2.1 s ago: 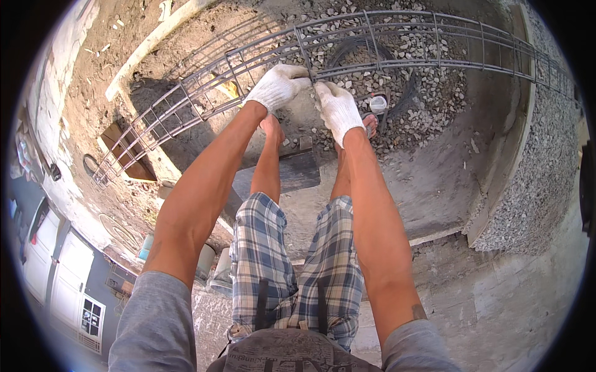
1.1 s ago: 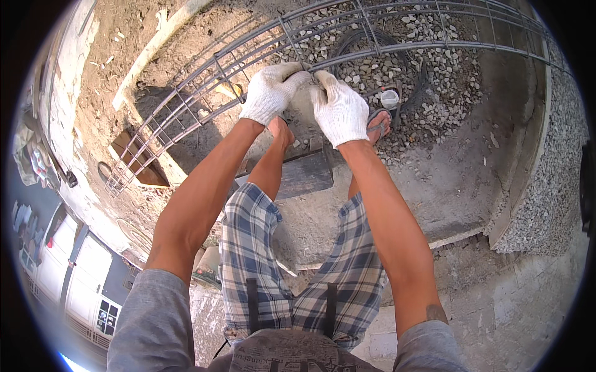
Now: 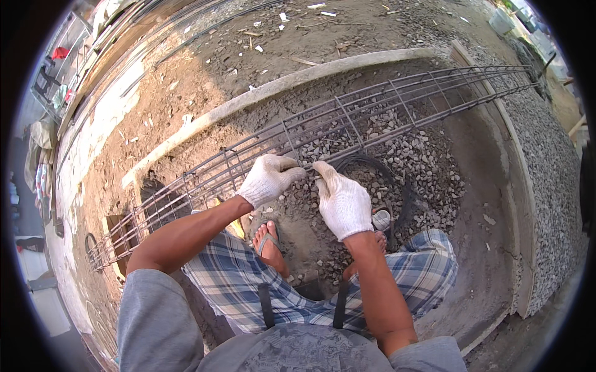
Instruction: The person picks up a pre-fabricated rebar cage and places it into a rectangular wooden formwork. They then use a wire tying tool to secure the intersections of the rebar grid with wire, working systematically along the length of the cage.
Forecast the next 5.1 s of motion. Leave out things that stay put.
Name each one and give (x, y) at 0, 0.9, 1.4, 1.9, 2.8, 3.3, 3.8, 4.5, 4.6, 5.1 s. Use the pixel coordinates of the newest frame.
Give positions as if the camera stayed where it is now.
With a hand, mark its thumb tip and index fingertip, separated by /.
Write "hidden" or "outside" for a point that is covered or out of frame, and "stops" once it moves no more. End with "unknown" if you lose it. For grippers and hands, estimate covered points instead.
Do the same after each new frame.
short piece of thin tie wire: (309, 168) (294, 171) (297, 170) (298, 173) (298, 143) (297, 123) (305, 140) (313, 160) stops
left hand: (301, 172)/(296, 174) (299, 163)/(294, 164) (302, 166)/(295, 165) (305, 166)/(292, 170) (319, 151)/(313, 146) (323, 154)/(321, 151) (312, 165)/(309, 165) (305, 160)/(305, 165) stops
right hand: (320, 180)/(320, 171) (285, 209)/(298, 172) (289, 204)/(298, 173) (287, 187)/(293, 181) (280, 139)/(284, 135) (278, 78)/(278, 88) (313, 151)/(320, 148) (315, 161)/(316, 161) (312, 166)/(309, 173) (317, 164)/(319, 172)

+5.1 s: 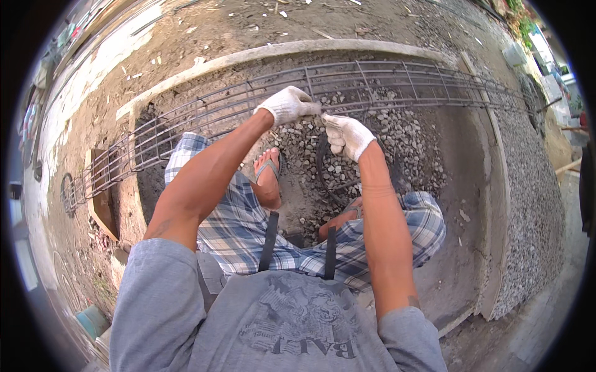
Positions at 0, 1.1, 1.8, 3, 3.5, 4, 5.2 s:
long metal pincers with orange-trimmed handles: (346, 186) (346, 186) (346, 186) (549, 176) (356, 144) (353, 143) (338, 148)
short piece of thin tie wire: (322, 113) (304, 115) (305, 115) (314, 116) (324, 114) (321, 115) (316, 111)
left hand: (319, 110)/(311, 114) (306, 108)/(292, 118) (308, 109)/(293, 120) (315, 110)/(308, 118) (320, 111)/(315, 119) (321, 109)/(315, 118) (319, 109)/(314, 114)
right hand: (325, 116)/(326, 123) (375, 197)/(377, 202) (380, 212)/(385, 212) (542, 178)/(546, 160) (358, 165)/(367, 129) (362, 160)/(360, 132) (330, 169)/(333, 157)

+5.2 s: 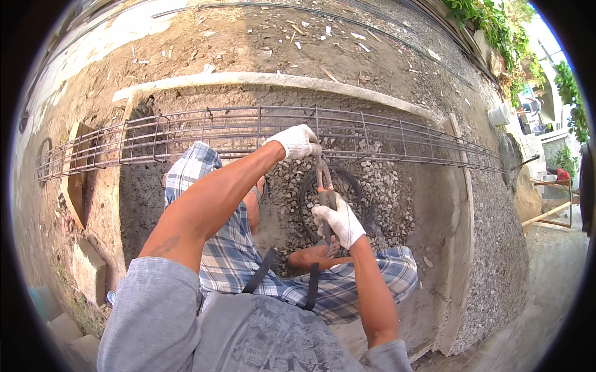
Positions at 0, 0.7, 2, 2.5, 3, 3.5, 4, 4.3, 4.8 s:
long metal pincers with orange-trimmed handles: (325, 188) (319, 188) (307, 187) (309, 191) (309, 194) (298, 189) (293, 194) (293, 217) (302, 205)
short piece of thin tie wire: (318, 152) (315, 155) hidden hidden hidden hidden (305, 163) (306, 194) (327, 189)
left hand: (319, 151)/(313, 154) (317, 150)/(310, 155) (329, 152)/(330, 164) (326, 160)/(326, 170) (324, 162)/(324, 173) (309, 166)/(303, 166) (306, 169)/(303, 169) (307, 193)/(302, 192) (325, 197)/(320, 193)
right hand: (321, 208)/(324, 196) (311, 207)/(313, 208) (311, 208)/(313, 204) (312, 208)/(301, 214) (321, 205)/(307, 214) (306, 206)/(295, 209) (302, 213)/(294, 211) (295, 224)/(292, 219) (334, 200)/(331, 191)

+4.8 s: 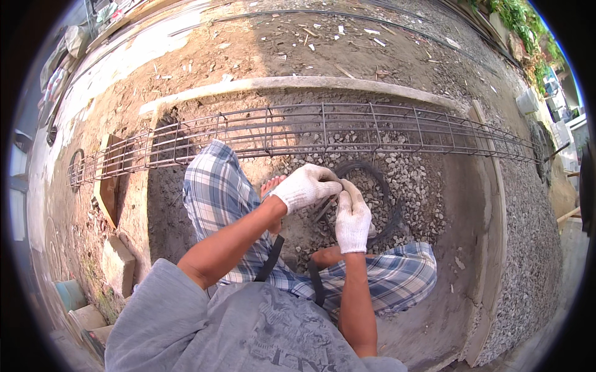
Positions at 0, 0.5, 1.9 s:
short piece of thin tie wire: (340, 182) (319, 103) (328, 101)
left hand: (337, 190)/(334, 186) (316, 102)/(311, 100) (325, 111)/(329, 113)
right hand: (347, 192)/(346, 184) (400, 183)/(401, 177) (333, 99)/(337, 101)

